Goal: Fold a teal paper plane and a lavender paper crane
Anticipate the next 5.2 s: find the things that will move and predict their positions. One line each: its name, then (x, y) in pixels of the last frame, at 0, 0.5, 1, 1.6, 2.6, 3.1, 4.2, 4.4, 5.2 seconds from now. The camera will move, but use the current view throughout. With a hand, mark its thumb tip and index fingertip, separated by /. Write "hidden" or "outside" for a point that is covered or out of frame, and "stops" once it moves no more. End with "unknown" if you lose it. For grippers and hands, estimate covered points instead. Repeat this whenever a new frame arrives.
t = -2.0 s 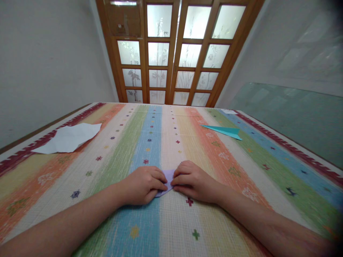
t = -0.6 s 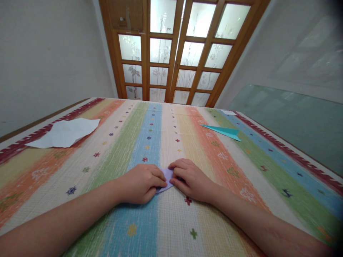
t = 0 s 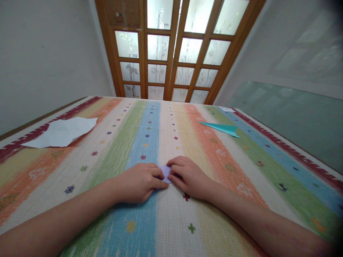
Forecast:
lavender origami paper: (166, 176) (165, 178) (162, 180) (168, 176) (162, 175) (159, 179) (166, 182) (168, 182) (165, 182)
left hand: (159, 188)/(170, 189) (156, 187)/(164, 194) (145, 185)/(148, 197) (157, 187)/(171, 188) (156, 169)/(165, 163) (152, 168)/(164, 165) (160, 189)/(165, 183) (164, 197)/(169, 186) (161, 188)/(169, 184)
right hand: (169, 177)/(170, 178) (170, 177)/(169, 178) (170, 178)/(170, 178) (179, 172)/(168, 163) (173, 188)/(171, 187) (169, 190)/(164, 176) (177, 186)/(162, 177) (177, 182)/(165, 178) (171, 176)/(171, 177)

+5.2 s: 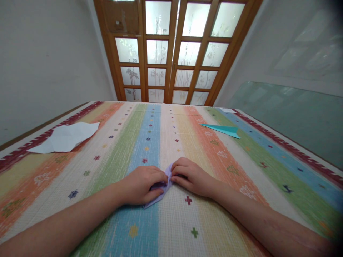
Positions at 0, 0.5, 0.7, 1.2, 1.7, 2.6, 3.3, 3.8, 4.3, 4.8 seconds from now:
lavender origami paper: (167, 186) (168, 184) (169, 181) (168, 182) (165, 185) (161, 185) (163, 168) (180, 158) (175, 167) (174, 168)
left hand: (163, 192)/(170, 187) (162, 191)/(172, 188) (161, 192)/(174, 189) (158, 193)/(170, 197) (147, 192)/(165, 204) (154, 164)/(156, 165) (155, 160)/(156, 157) (164, 160)/(162, 160) (172, 165)/(170, 167) (170, 164)/(165, 166)
right hand: (172, 179)/(172, 180) (173, 177)/(171, 177) (175, 176)/(172, 177) (180, 171)/(170, 159) (180, 171)/(168, 168) (175, 187)/(165, 172) (179, 172)/(176, 172) (176, 154)/(175, 156) (172, 165)/(169, 165) (170, 169)/(169, 170)

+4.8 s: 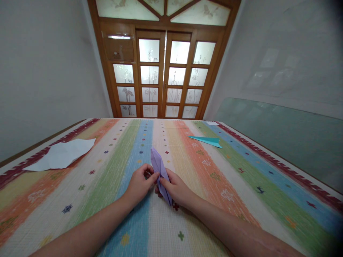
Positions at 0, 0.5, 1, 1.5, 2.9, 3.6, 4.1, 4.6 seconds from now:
left hand: (159, 173)/(154, 175) (158, 172)/(154, 168) (158, 174)/(156, 170) (157, 171)/(154, 176) (161, 174)/(160, 173) (161, 175)/(160, 171) (162, 178)/(160, 172) (159, 173)/(157, 176)
right hand: (158, 177)/(158, 178) (158, 179)/(156, 179) (157, 180)/(152, 176) (163, 170)/(155, 171) (164, 169)/(155, 169) (163, 176)/(164, 160) (165, 183)/(163, 159) (163, 181)/(159, 173)

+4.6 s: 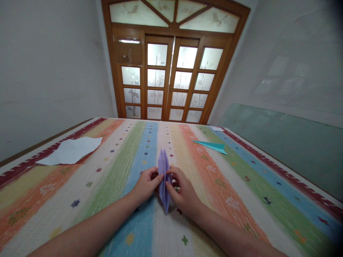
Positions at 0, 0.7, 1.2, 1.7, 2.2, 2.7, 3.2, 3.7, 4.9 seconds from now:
lavender origami paper: (165, 180) (165, 181) (164, 177) (166, 177) (164, 178) (163, 180) (166, 184) (165, 188) (165, 199)
left hand: (166, 175)/(163, 179) (164, 172)/(161, 182) (162, 171)/(161, 179) (164, 175)/(163, 181) (163, 173)/(162, 180) (163, 173)/(161, 179) (164, 175)/(163, 183) (164, 176)/(163, 169) (165, 174)/(163, 177)
right hand: (169, 183)/(166, 176) (166, 185)/(161, 180) (167, 179)/(170, 175) (168, 176)/(168, 176) (167, 177)/(168, 180) (166, 178)/(168, 179) (168, 175)/(171, 180) (165, 181)/(165, 181) (158, 188)/(159, 188)

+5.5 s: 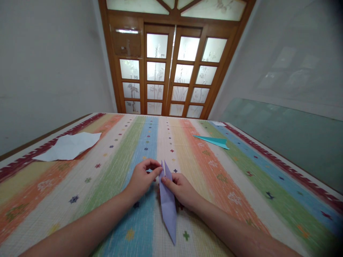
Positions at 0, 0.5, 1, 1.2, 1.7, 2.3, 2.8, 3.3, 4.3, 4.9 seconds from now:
lavender origami paper: (168, 197) (166, 202) (170, 201) (171, 202) (170, 204) (170, 202) (174, 205) (174, 208) (178, 212) (177, 212)
left hand: (163, 168)/(160, 167) (162, 167)/(160, 167) (164, 169)/(161, 165) (164, 168)/(162, 167) (163, 168)/(161, 167) (162, 166)/(162, 164) (162, 172)/(162, 170) (162, 174)/(161, 173) (163, 173)/(163, 175) (160, 178)/(162, 178)
right hand: (162, 178)/(161, 190) (159, 182)/(164, 192) (163, 175)/(162, 183) (163, 175)/(164, 185) (162, 179)/(164, 189) (162, 176)/(164, 186) (163, 181)/(162, 188) (162, 183)/(162, 189) (164, 185)/(164, 190) (162, 190)/(165, 195)

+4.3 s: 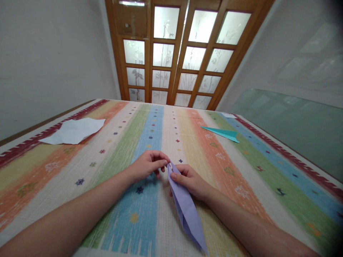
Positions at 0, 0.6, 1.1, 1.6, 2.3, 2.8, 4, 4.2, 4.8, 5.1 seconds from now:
lavender origami paper: (184, 202) (184, 203) (181, 204) (179, 203) (177, 202) (177, 205) (167, 177) (171, 183) (172, 171) (171, 171)
left hand: (170, 162)/(169, 164) (166, 167)/(167, 168) (171, 163)/(171, 168) (171, 164)/(169, 172) (173, 165)/(171, 171) (163, 152)/(164, 157) (174, 165)/(168, 163) (177, 174)/(176, 165) (174, 165)/(167, 162) (175, 166)/(168, 161)
right hand: (170, 175)/(169, 180) (168, 180)/(170, 184) (167, 180)/(168, 185) (166, 178)/(170, 183) (169, 170)/(177, 178) (167, 173)/(177, 180) (174, 165)/(171, 152) (170, 168)/(168, 159) (179, 157)/(181, 159) (177, 159)/(173, 157)

